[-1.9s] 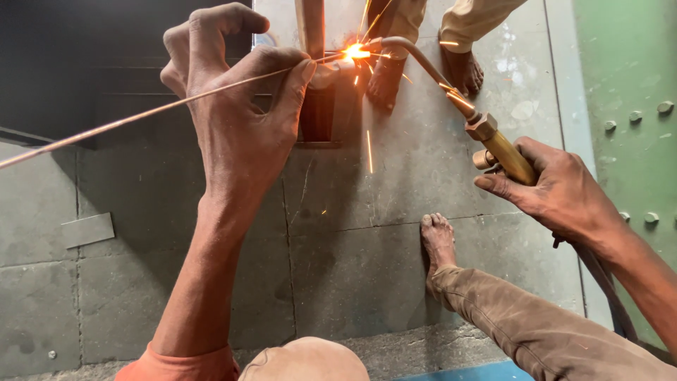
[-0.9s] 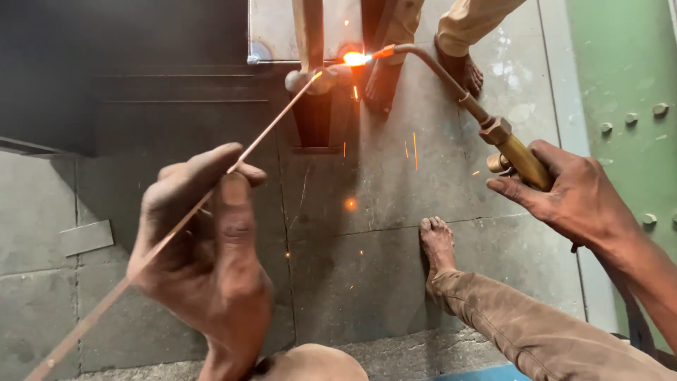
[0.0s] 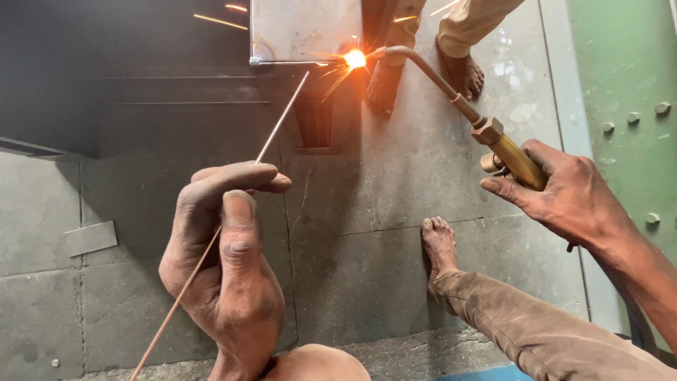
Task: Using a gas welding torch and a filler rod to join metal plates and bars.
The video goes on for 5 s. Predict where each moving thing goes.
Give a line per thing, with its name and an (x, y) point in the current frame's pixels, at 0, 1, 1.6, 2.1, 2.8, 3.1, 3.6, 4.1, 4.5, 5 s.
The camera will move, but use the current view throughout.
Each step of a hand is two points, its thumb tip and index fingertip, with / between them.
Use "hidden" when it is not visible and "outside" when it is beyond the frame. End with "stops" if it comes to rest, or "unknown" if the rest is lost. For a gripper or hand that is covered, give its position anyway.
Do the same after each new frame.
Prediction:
brass gas welding torch: (489, 132) (495, 131) (497, 131) (500, 132) outside (563, 215) (421, 209) (397, 215) (421, 172) (441, 164)
thin copper-colored filler rod: (216, 234) (218, 235) (218, 234) (218, 233) (175, 319) (127, 316) outside (131, 361) outside (356, 333)
left hand: (238, 202)/(261, 186) (240, 204)/(264, 185) (240, 202)/(265, 187) (237, 203)/(263, 187) (195, 280)/(213, 271) (168, 256)/(186, 241) outside (182, 298)/(196, 283) (241, 296)/(235, 277) (375, 270)/(369, 240)
right hand: (482, 189)/(522, 184) (486, 186)/(516, 176) (488, 186)/(520, 179) (495, 181)/(514, 170) (609, 252)/(623, 220) (589, 258)/(598, 222) (441, 253)/(437, 218) (414, 250)/(407, 219) (430, 211)/(425, 213) (445, 212)/(436, 210)

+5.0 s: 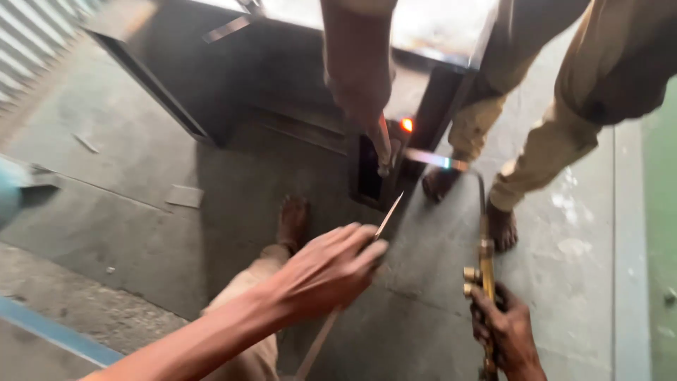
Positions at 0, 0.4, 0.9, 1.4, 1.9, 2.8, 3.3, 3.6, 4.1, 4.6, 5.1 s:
brass gas welding torch: (486, 249) (493, 243) (478, 237) (476, 235) stops
thin copper-colored filler rod: (341, 302) (426, 279) (423, 261) (424, 265) (421, 264) (420, 261) (419, 263) (426, 273) (421, 261) stops
left hand: (372, 271)/(375, 249) (444, 234)/(428, 230) (436, 215)/(429, 209) (430, 221)/(429, 209) (441, 219)/(432, 202) (440, 215)/(427, 203) (442, 219)/(429, 208) (445, 231)/(432, 226) (439, 214)/(427, 200) stops
right hand: (473, 291)/(469, 288) (476, 282)/(474, 269) (468, 283)/(468, 281) (467, 278)/(468, 280) (467, 277)/(466, 276) (469, 277)/(465, 274) (470, 277)/(465, 272) (467, 275)/(465, 269) stops

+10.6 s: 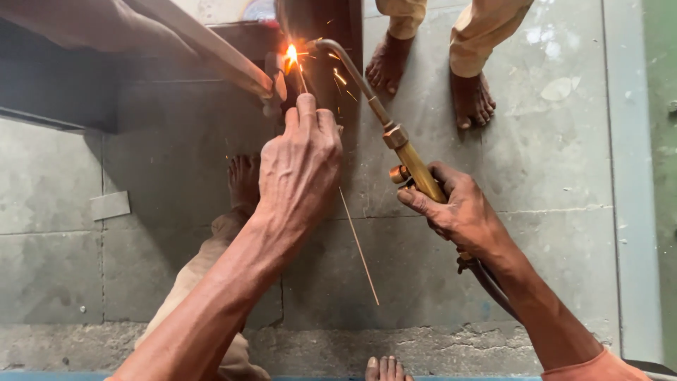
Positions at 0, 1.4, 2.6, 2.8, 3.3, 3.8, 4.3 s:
thin copper-colored filler rod: (341, 190) (353, 209) (345, 206) stops
left hand: (337, 130)/(316, 121) (360, 158)/(329, 159) (345, 153)/(321, 153) (346, 154)/(322, 153) (345, 153)/(320, 153) (331, 147)/(314, 146) (346, 144)/(321, 158)
right hand: (398, 193)/(403, 184) (397, 195)/(409, 192) stops

